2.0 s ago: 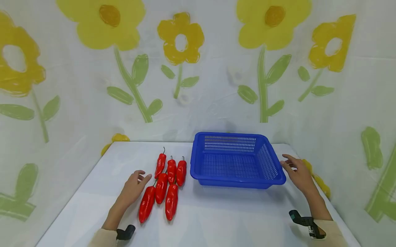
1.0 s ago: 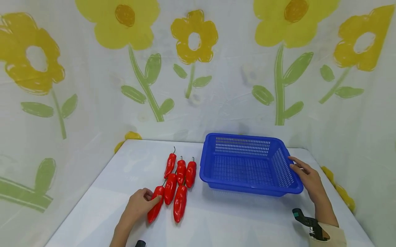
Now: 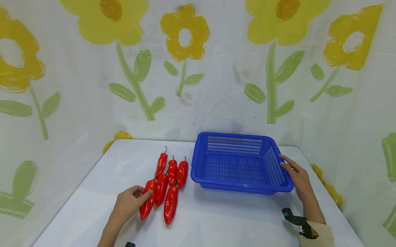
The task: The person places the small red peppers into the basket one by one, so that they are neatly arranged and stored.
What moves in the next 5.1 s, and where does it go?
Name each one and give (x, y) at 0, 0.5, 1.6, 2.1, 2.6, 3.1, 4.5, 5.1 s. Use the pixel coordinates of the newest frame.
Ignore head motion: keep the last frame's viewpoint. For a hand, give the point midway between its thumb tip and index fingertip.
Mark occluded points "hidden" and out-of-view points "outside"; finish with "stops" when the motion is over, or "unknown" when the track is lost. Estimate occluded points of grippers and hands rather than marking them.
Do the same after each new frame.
small red pepper: (148, 200) (161, 185) (186, 171) (196, 165) (206, 162) (214, 159) (246, 156) (254, 155)
left hand: (146, 194) (160, 179) (184, 165) (195, 159) (204, 157) (211, 154) (244, 153) (250, 153)

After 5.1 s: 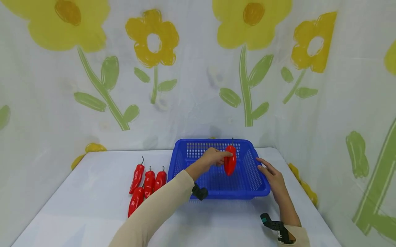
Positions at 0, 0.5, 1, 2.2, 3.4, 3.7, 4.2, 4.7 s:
small red pepper: (230, 160) (232, 161) (235, 162) (242, 174) stops
left hand: (227, 158) (229, 158) (231, 157) (237, 166) (229, 157) (222, 158) (208, 159) (194, 163)

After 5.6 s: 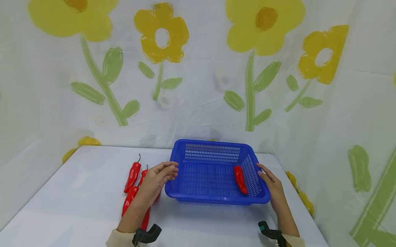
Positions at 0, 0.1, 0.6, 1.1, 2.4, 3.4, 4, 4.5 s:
left hand: (173, 166) (169, 167) (153, 167) (145, 170) (130, 179) (126, 184) (124, 189) (124, 193)

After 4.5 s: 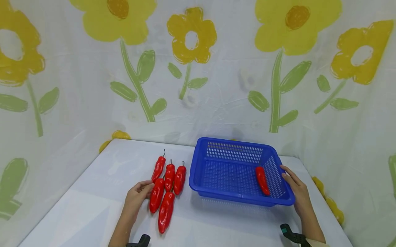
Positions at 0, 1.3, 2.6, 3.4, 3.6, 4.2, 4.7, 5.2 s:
small red pepper: (157, 195) (157, 196) (161, 189) (170, 180) (174, 175) (187, 167) (197, 160) (213, 154)
left hand: (150, 184) (154, 190) (157, 183) (166, 174) (169, 170) (183, 161) (193, 154) (208, 149)

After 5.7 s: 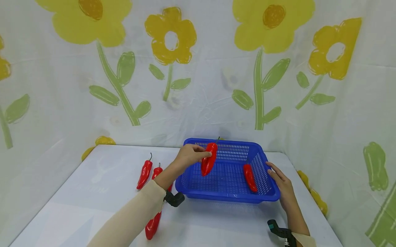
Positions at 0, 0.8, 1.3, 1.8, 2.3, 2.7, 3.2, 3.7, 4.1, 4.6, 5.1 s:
small red pepper: (209, 159) (224, 160) (232, 166) (234, 166) (236, 171) (238, 175) stops
left hand: (207, 154) (222, 156) (229, 161) (231, 161) (233, 166) (236, 170) (235, 167) (232, 160) (228, 157) (217, 157) (203, 159)

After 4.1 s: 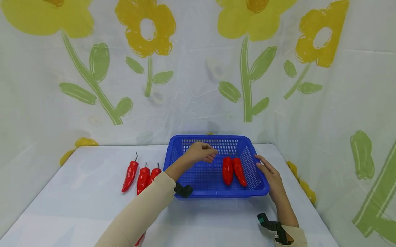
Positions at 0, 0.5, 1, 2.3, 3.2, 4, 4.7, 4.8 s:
small red pepper: (141, 238) (141, 238) (141, 238) (141, 238) (141, 238) (127, 231) (127, 228) (127, 228)
left hand: (216, 154) (204, 155) (189, 158) (145, 174) (132, 198) (138, 211) stops

